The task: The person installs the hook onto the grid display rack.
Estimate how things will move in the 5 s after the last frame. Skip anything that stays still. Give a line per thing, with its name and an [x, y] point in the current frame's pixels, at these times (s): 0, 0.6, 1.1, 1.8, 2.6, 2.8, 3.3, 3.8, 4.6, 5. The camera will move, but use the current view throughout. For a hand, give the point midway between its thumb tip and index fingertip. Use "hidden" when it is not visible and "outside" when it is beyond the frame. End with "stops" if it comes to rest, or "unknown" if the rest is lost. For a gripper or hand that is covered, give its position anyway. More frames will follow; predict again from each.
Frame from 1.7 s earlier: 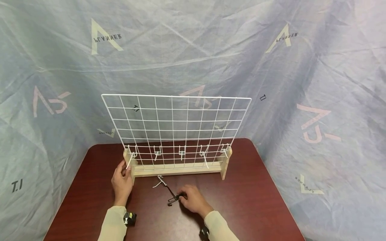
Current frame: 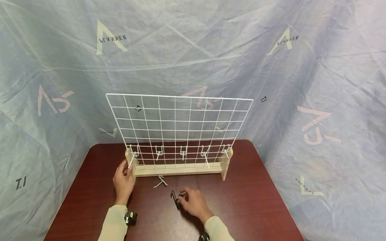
black metal hook: [177, 199] [178, 199] [177, 198] [178, 200] [178, 199] [180, 199] [185, 196] [187, 184] [193, 169] [193, 166]
right hand: [179, 196] [182, 195] [181, 196] [184, 199] [184, 196] [184, 195] [187, 191] [190, 182] [196, 172] [195, 170]

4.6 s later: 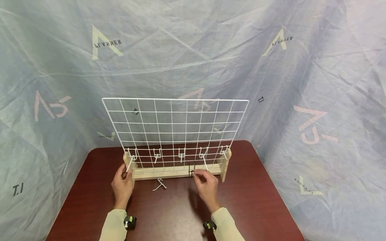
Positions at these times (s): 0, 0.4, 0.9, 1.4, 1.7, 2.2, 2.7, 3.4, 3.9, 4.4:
right hand: [194, 174] [193, 172] [192, 173] [192, 174] [191, 176] [191, 177] [192, 180] [183, 187] [172, 187] [164, 184]

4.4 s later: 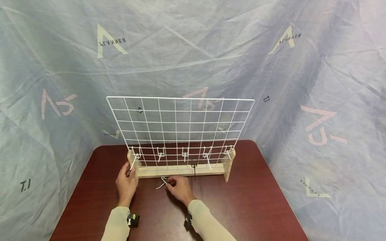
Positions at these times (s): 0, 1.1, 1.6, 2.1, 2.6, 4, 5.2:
white metal hook: [163, 183] [165, 184] [169, 189] [172, 193] [172, 193] [174, 194] [173, 185]
right hand: [167, 183] [169, 186] [174, 190] [177, 189] [178, 191] [177, 194] [175, 185]

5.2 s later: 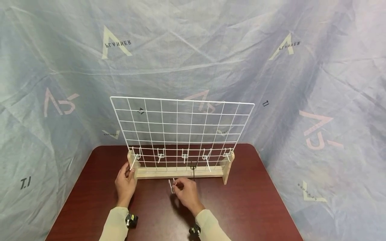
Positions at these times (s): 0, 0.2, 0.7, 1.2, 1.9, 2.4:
white metal hook: [172, 186] [172, 183] [173, 175] [172, 169] [171, 167] [172, 170]
right hand: [174, 186] [174, 183] [172, 176] [170, 171] [170, 168] [170, 173]

